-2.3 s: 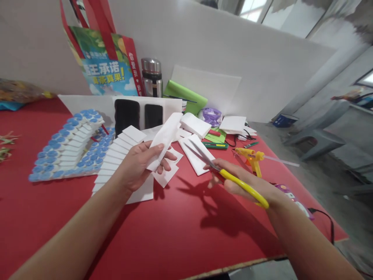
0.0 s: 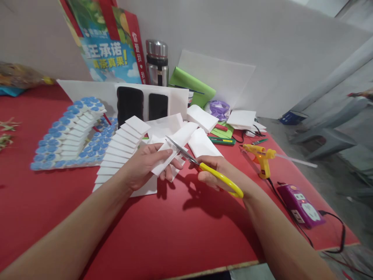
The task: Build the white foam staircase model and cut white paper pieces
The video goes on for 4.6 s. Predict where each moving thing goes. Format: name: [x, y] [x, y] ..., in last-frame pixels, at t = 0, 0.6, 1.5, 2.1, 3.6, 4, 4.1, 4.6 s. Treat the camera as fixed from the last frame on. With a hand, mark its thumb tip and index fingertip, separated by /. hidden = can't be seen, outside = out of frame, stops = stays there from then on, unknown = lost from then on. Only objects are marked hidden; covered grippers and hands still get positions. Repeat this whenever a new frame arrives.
scissors with yellow and red handles: [202, 166] [201, 167] [202, 167] [209, 184] [206, 204] stops
white paper sheet: [173, 148] [173, 149] [165, 157] [169, 146] [175, 149] [177, 158] [177, 159] hidden
left hand: [178, 150]/[178, 161] [178, 152]/[175, 159] [178, 153]/[175, 160] [169, 143]/[167, 127] [166, 152]/[176, 152] [179, 165]/[177, 164] [184, 166]/[179, 161] [182, 162]/[182, 159]
right hand: [193, 178]/[193, 173] [191, 178]/[193, 173] [186, 178]/[195, 175] [200, 194]/[208, 184] [207, 153]/[208, 148] [200, 160]/[206, 153] [203, 155]/[209, 151] [203, 156]/[208, 157]

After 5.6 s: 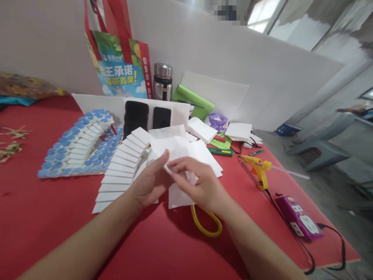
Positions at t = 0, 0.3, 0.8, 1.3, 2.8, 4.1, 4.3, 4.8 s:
white paper sheet: [177, 154] [180, 162] [194, 164] [205, 163] [198, 174] [207, 172] [208, 176] [215, 183]
left hand: [170, 148]/[186, 155] [169, 153]/[181, 152] [176, 156]/[179, 152] [177, 162]/[178, 156] [179, 166]/[177, 152] [179, 168]/[176, 162] [179, 166]/[177, 161] [172, 167]/[177, 171]
right hand: [177, 175]/[176, 176] [212, 146]/[206, 148] [204, 160]/[202, 157] [212, 159]/[209, 154] [210, 162]/[208, 151] [211, 164]/[209, 160] [214, 164]/[211, 159] [219, 165]/[219, 167]

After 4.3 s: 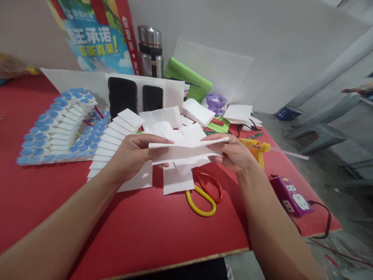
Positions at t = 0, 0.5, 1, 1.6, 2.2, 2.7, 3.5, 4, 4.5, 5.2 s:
scissors with yellow and red handles: [201, 191] [201, 191] [201, 191] [201, 191] [201, 191] [201, 191] [252, 205] hidden hidden [196, 161]
white paper sheet: [188, 152] [191, 156] [185, 168] [178, 158] [183, 151] [184, 147] [167, 140] [154, 119] [167, 134] [167, 138]
left hand: [170, 150]/[168, 144] [162, 151]/[167, 155] [186, 168]/[181, 175] [185, 161]/[180, 170] [179, 172]/[182, 160] [181, 157]/[180, 166] [167, 146]/[170, 143] [158, 129]/[159, 132] [171, 140]/[168, 146] [171, 142]/[171, 147]
right hand: [208, 146]/[205, 141] [214, 148]/[213, 149] [207, 160]/[205, 162] [203, 132]/[197, 130] [190, 141]/[196, 143] [190, 141]/[195, 140] [254, 214]/[256, 218] unknown

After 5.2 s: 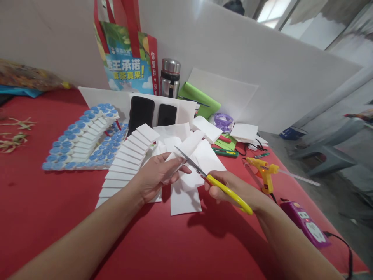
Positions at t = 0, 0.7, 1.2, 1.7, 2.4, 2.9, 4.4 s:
scissors with yellow and red handles: [210, 179] [211, 179] [225, 186] [214, 208] stops
white paper sheet: [183, 153] [184, 155] [168, 158] [174, 153] [182, 157] hidden hidden
white paper sheet: [209, 157] [209, 157] [209, 157] [209, 157] [206, 153] [234, 131] [198, 162]
left hand: [187, 158]/[185, 162] [189, 159]/[186, 164] [174, 147]/[178, 148] [181, 156]/[173, 130] [183, 162]/[188, 139] [185, 173]/[190, 158] [186, 159]/[184, 153]
right hand: [205, 192]/[210, 193] [201, 193]/[219, 192] [213, 194]/[235, 196] [224, 212]/[225, 209] [214, 169]/[211, 170] [248, 126]/[247, 126] [212, 157]/[211, 155]

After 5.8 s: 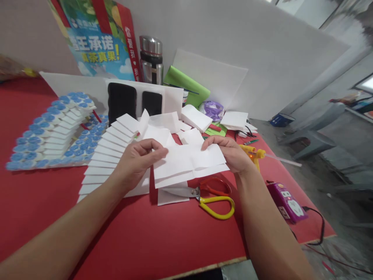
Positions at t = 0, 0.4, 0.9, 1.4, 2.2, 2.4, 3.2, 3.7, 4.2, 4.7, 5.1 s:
scissors with yellow and red handles: [203, 197] [203, 197] [203, 197] [203, 197] [203, 197] [203, 197] [203, 197] [203, 197] [203, 197] [209, 210] [225, 185]
white paper sheet: [190, 163] [190, 160] [182, 157] [178, 153] [188, 157] [188, 159] [175, 173] [179, 162] [176, 146] [163, 134] [161, 132]
left hand: [167, 150]/[162, 155] [169, 154]/[167, 145] [169, 152]/[166, 155] [172, 151]/[168, 142] [173, 159]/[175, 155] [169, 161]/[172, 161] [184, 176]/[182, 188] [183, 177]/[180, 179] [174, 162]/[175, 166] [166, 144]/[168, 152] [164, 141]/[167, 149]
right hand: [207, 147]/[204, 149] [210, 150]/[205, 152] [199, 143]/[200, 147] [196, 146]/[195, 139] [209, 150]/[206, 147] [210, 151]/[210, 151] [199, 142]/[193, 145] [197, 141]/[204, 142] [211, 171]/[208, 163] [221, 211]/[207, 198] [226, 190]/[209, 178]

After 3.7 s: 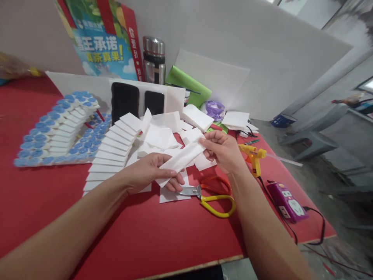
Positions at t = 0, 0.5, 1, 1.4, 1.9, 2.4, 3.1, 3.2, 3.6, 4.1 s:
scissors with yellow and red handles: [205, 194] [205, 194] [209, 208] [226, 182] [204, 177] [199, 177] [199, 177] [199, 177] [202, 177] [210, 196]
white paper sheet: [181, 160] [178, 145] [165, 133] [164, 130] [176, 141] [177, 144] [177, 145] [177, 145] [166, 154] [170, 147]
left hand: [185, 175]/[182, 177] [176, 160]/[177, 164] [168, 143]/[170, 150] [166, 140]/[169, 147] [176, 150]/[178, 160] [177, 152]/[178, 162] [179, 153]/[178, 162] [178, 153]/[178, 162] [176, 153]/[176, 160] [163, 139]/[161, 126]
right hand: [199, 140]/[205, 141] [212, 169]/[210, 162] [221, 209]/[208, 197] [227, 188]/[210, 176] [197, 187]/[195, 173] [193, 187]/[192, 177] [191, 186]/[194, 180] [192, 185]/[194, 180] [193, 180]/[196, 180] [213, 195]/[213, 189]

